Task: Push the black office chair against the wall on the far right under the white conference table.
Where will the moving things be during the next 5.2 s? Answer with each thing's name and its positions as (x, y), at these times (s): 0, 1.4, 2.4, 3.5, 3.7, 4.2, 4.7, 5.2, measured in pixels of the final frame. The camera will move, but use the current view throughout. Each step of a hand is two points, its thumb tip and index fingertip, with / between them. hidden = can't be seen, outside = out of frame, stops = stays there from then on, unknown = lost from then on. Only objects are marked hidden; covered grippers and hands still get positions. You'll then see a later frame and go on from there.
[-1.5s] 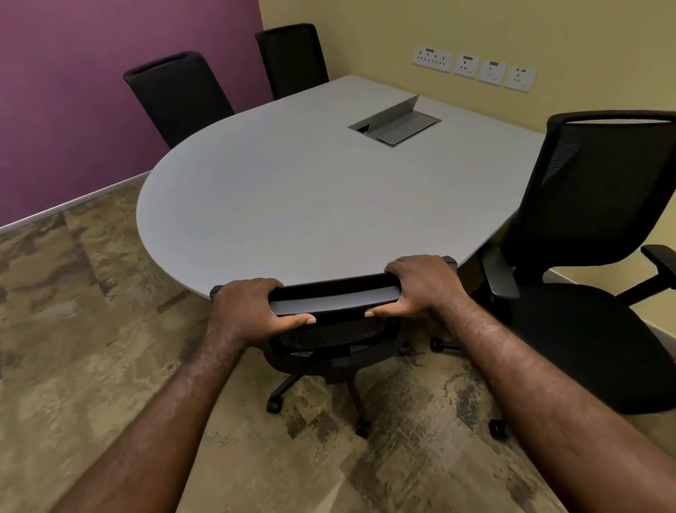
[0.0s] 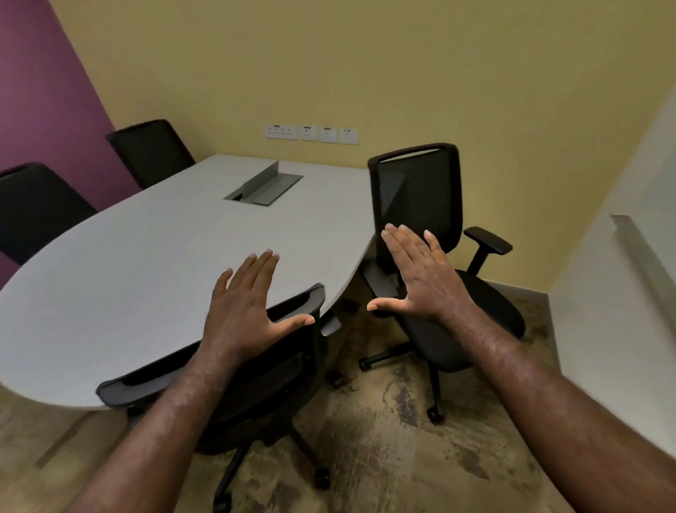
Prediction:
black mesh-back office chair: (428, 249) (428, 249) (428, 249) (427, 229) (426, 234) (420, 239) (410, 251) (395, 253)
left hand: (310, 315)/(274, 254) (407, 166)/(387, 138) (387, 146)/(374, 133) (395, 146)/(406, 143) (398, 151)/(417, 143) (410, 157)/(412, 155) (400, 160)/(398, 160) (369, 178)/(373, 169)
right hand: (369, 301)/(387, 231) (453, 177)/(476, 145) (426, 161)/(441, 143) (364, 157)/(394, 147) (364, 164)/(396, 150) (358, 167)/(390, 151) (354, 177)/(374, 170) (345, 191)/(362, 181)

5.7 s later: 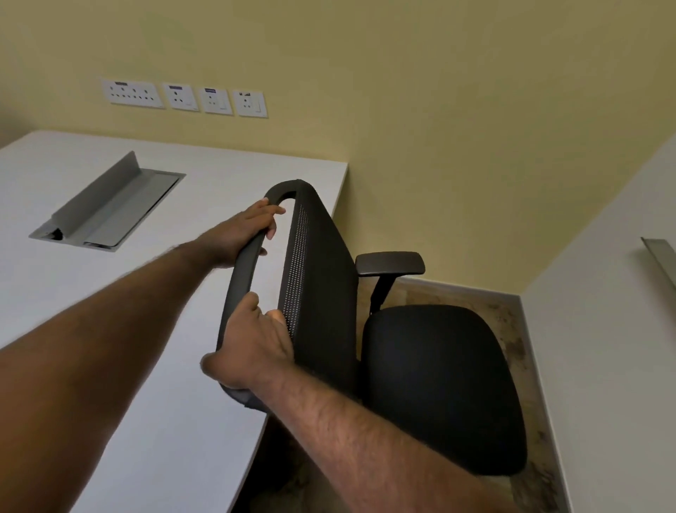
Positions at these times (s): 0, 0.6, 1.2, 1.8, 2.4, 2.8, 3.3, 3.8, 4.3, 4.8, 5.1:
black mesh-back office chair: (333, 323) (343, 379) (361, 431) (413, 500) (520, 470) (528, 405) (450, 302) (436, 247) (408, 219) (397, 214) (400, 212)
left hand: (263, 255)/(266, 238) (271, 313)/(244, 299) (255, 390)/(246, 386) (326, 505)/(302, 497) outside (640, 490)/(613, 479) (532, 323)/(524, 324) (510, 248)/(503, 247) (456, 213)/(452, 214) (430, 208)/(423, 216) (423, 202)/(420, 208)
right hand: (207, 354)/(243, 309) (242, 447)/(260, 390) (306, 508)/(332, 484) outside outside outside (571, 268)/(565, 263) (506, 199)/(497, 199) (449, 172)/(444, 173) (424, 170)/(419, 167) (416, 166)/(410, 161)

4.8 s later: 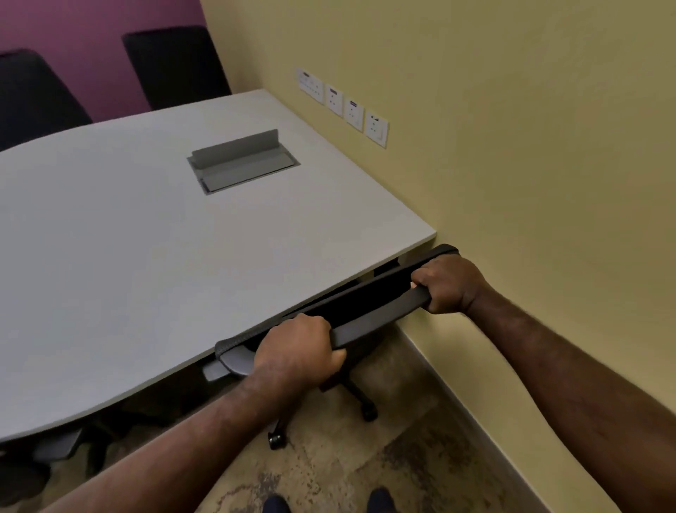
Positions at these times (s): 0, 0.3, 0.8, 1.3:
black mesh-back office chair: (338, 323) (354, 323) (344, 307) (337, 294)
left hand: (342, 348)/(324, 349) (347, 334)/(327, 339) (322, 309)/(303, 317) (327, 299)/(310, 304)
right hand: (426, 299)/(423, 292) (426, 287)/(423, 278) (407, 272)/(401, 264) (405, 261)/(397, 253)

